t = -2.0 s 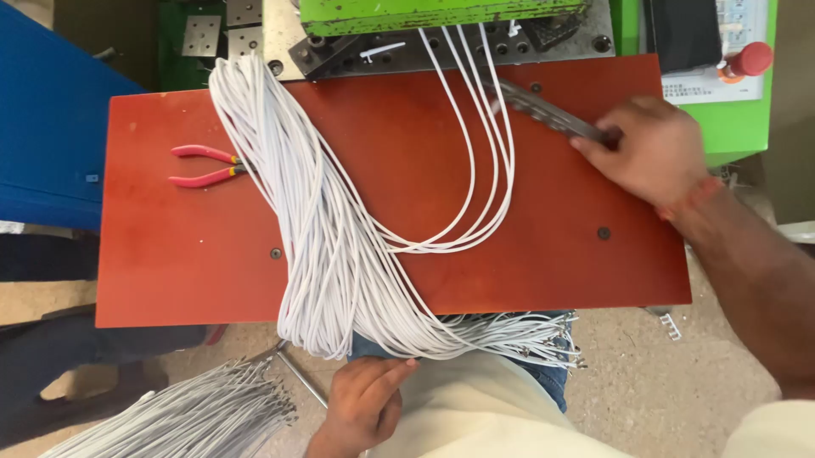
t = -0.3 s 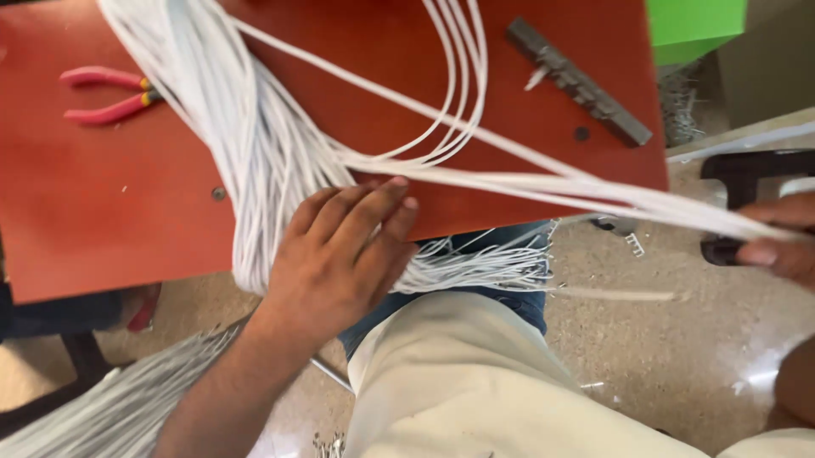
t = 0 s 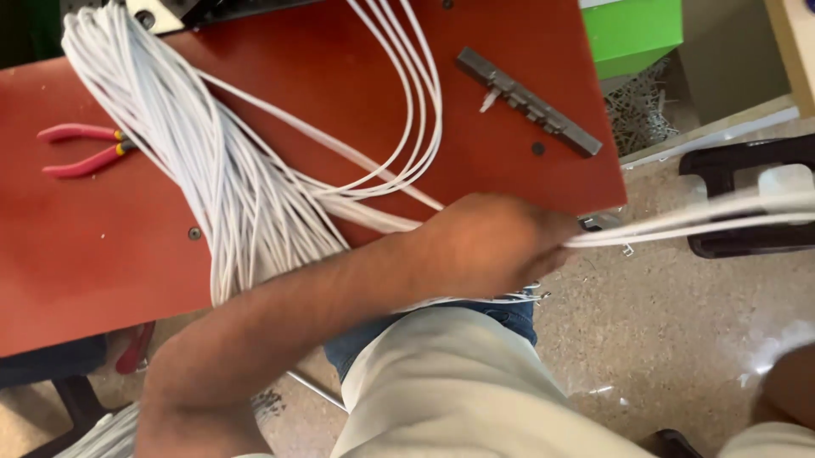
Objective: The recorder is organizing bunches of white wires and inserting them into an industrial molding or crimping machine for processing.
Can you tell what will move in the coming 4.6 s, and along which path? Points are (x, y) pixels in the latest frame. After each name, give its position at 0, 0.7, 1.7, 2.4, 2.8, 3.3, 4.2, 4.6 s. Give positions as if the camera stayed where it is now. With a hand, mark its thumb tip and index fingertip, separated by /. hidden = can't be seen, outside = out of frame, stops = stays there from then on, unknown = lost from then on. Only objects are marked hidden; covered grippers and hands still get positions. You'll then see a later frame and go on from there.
notched metal fixture bar: (528, 102) (528, 102) (528, 102) (528, 102) (513, 118) (471, 19) (463, 16) (470, 22)
bunch of three white wires: (599, 237) (561, 227) (556, 217) (542, 240) (550, 221) (541, 166) (539, 172) (539, 178)
left hand: (565, 269)/(577, 227) (558, 239)/(554, 202) (596, 149)/(589, 140) (562, 160)/(590, 112) (471, 116)/(472, 99) (444, 73)/(431, 45) (442, 85)/(424, 59) (432, 95)/(415, 73)

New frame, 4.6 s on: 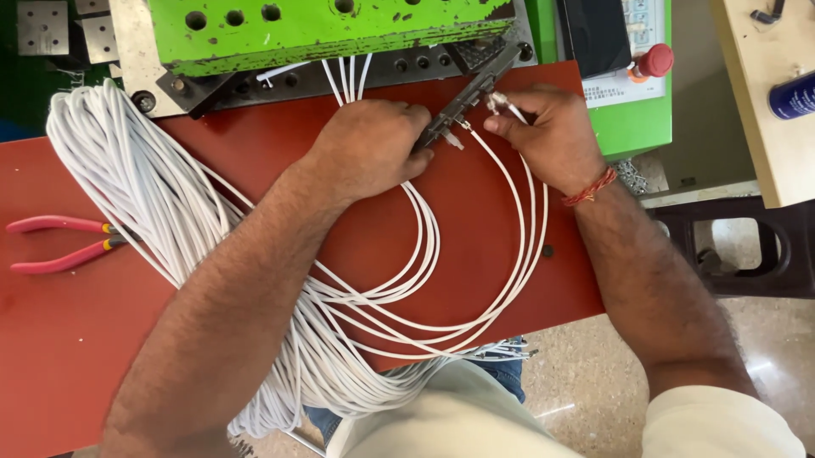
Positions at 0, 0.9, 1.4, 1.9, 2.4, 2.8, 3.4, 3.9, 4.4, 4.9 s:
notched metal fixture bar: (466, 100) (468, 99) (470, 98) (440, 106) (440, 113) (446, 109) (451, 98) (458, 95) (462, 92) (453, 98)
bunch of four white wires: (427, 242) (427, 242) (427, 242) (427, 242) (427, 242) (427, 242) (427, 242) (427, 242) (427, 242) (416, 220)
bunch of three white wires: (528, 248) (534, 252) (539, 251) (550, 221) (562, 182) (563, 194) (553, 213) (554, 209) (553, 213) (547, 209)
left hand: (423, 160)/(405, 136) (426, 164)/(407, 140) (427, 163)/(408, 141) (433, 167)/(424, 133) (454, 154)/(442, 116) (451, 162)/(437, 124) (445, 161)/(432, 122) (446, 157)/(429, 122) (445, 157)/(427, 122) (391, 62)/(369, 17)
right hand: (489, 122)/(495, 103) (506, 112)/(506, 99) (504, 106)/(513, 96) (508, 98)/(514, 72) (517, 87)/(526, 63) (521, 93)/(530, 65) (509, 90)/(524, 57) (506, 84)/(518, 51) (504, 85)/(515, 46) (503, 82)/(513, 43)

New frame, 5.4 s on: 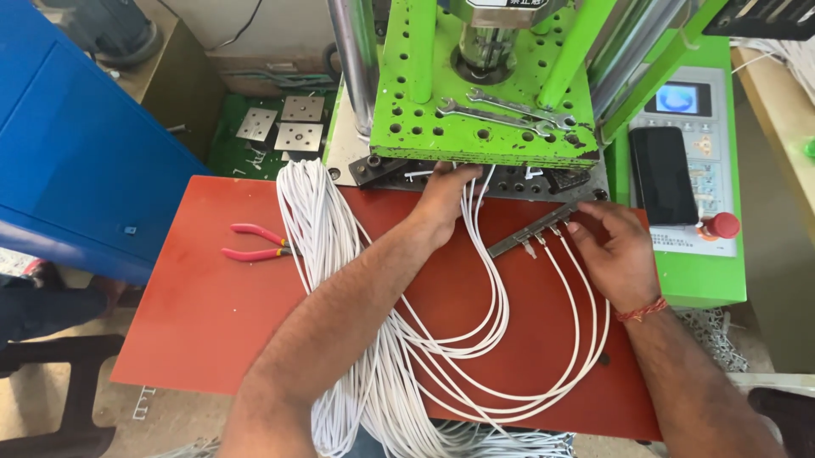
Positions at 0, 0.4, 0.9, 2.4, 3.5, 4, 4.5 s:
notched metal fixture bar: (545, 223) (510, 236) stops
notched metal fixture bar: hidden hidden hidden hidden hidden (534, 125) (462, 200)
bunch of four white wires: (498, 290) (504, 281) (495, 282) (504, 304) (496, 289) (483, 271) (233, 242)
left hand: (476, 169)/(469, 157) (490, 172)/(487, 168) (492, 178)/(481, 170) (498, 198)/(487, 173) (493, 189)/(484, 165) (494, 142)/(499, 152) (235, 262)/(258, 261)
right hand: (571, 225)/(584, 204) (530, 202)/(538, 172) (476, 113)/(474, 99) (487, 99)/(482, 96) (522, 98)/(520, 88) (522, 135)/(541, 126) (479, 206)/(490, 183)

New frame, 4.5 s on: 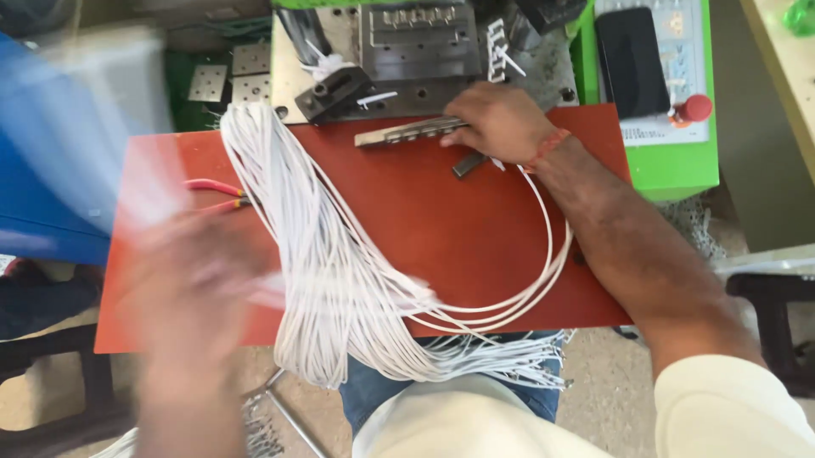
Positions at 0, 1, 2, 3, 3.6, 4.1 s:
notched metal fixture bar: (474, 162) (434, 112) hidden hidden hidden hidden
bunch of three white wires: (555, 254) (520, 228) (481, 206) (463, 226) stops
left hand: (178, 238)/(205, 233) (503, 186)/(505, 181) (472, 71)/(487, 96) (421, 67)/(413, 39) (430, 73)/(413, 43) (386, 50)/(384, 44)
right hand: (446, 141)/(454, 112) (462, 116)/(471, 102) (447, 8)/(463, 17) (446, 62)/(444, 37) (438, 68)/(433, 39) (430, 65)/(428, 43)

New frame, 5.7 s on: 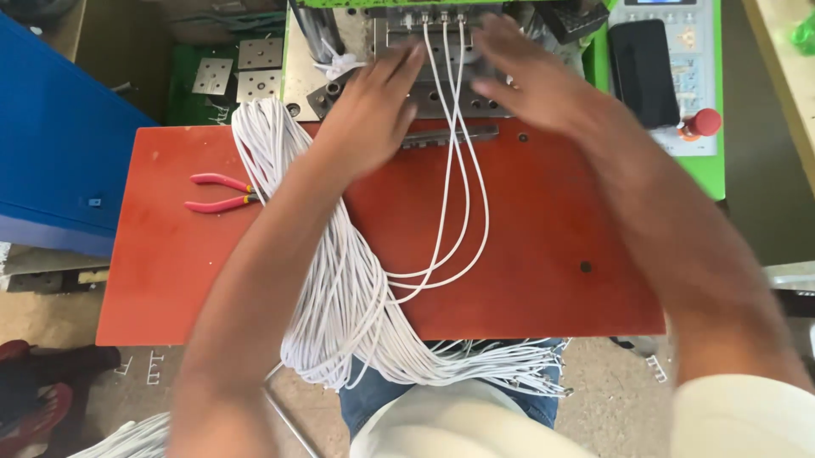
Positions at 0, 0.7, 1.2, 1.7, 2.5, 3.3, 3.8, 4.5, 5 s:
notched metal fixture bar: (436, 137) (436, 137) (436, 137) (436, 137) (436, 137) (579, 229) stops
bunch of four white wires: hidden hidden hidden hidden hidden hidden hidden (590, 368) (560, 299)
left hand: (403, 118)/(413, 64) (407, 377)/(400, 346) unknown
right hand: (484, 96)/(484, 39) (544, 335)/(569, 309) (550, 323)/(577, 300) (551, 314)/(575, 293) (570, 201)/(571, 162) (622, 279)/(626, 269) (416, 365)/(418, 332) (650, 409)/(640, 380) (745, 353)/(731, 339)

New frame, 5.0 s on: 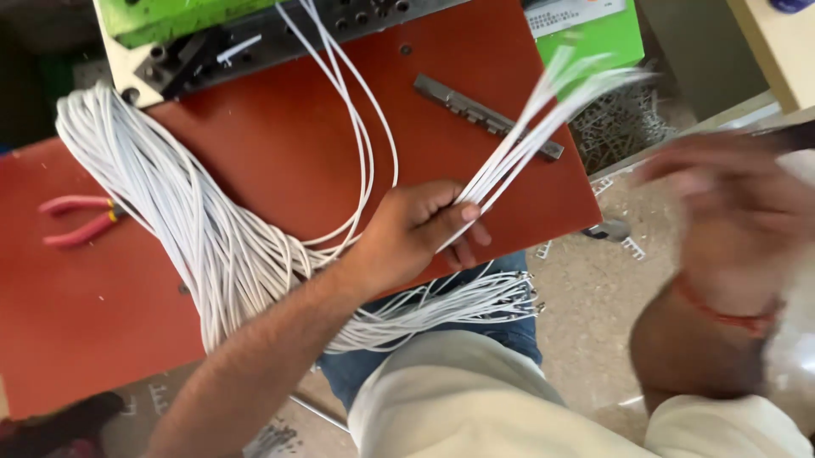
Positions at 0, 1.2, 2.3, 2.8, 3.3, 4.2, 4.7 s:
notched metal fixture bar: (488, 117) (488, 117) (488, 117) (488, 117) (488, 117) (442, 81) (433, 64)
bunch of four white wires: (478, 197) (537, 212) (504, 221) (487, 237) (485, 244) (489, 172) (496, 185)
left hand: (475, 207)/(480, 218) (518, 264)/(508, 224) (487, 147)/(474, 143) (472, 141)/(463, 125) (480, 172)/(511, 141) (420, 119)/(404, 101) (403, 120)/(392, 103)
right hand: (692, 180)/(677, 170) (578, 136)/(564, 113) (497, 153)/(498, 125) (485, 213)/(457, 203) (471, 192)/(459, 211) (443, 39)/(449, 30) (429, 110)/(429, 100)

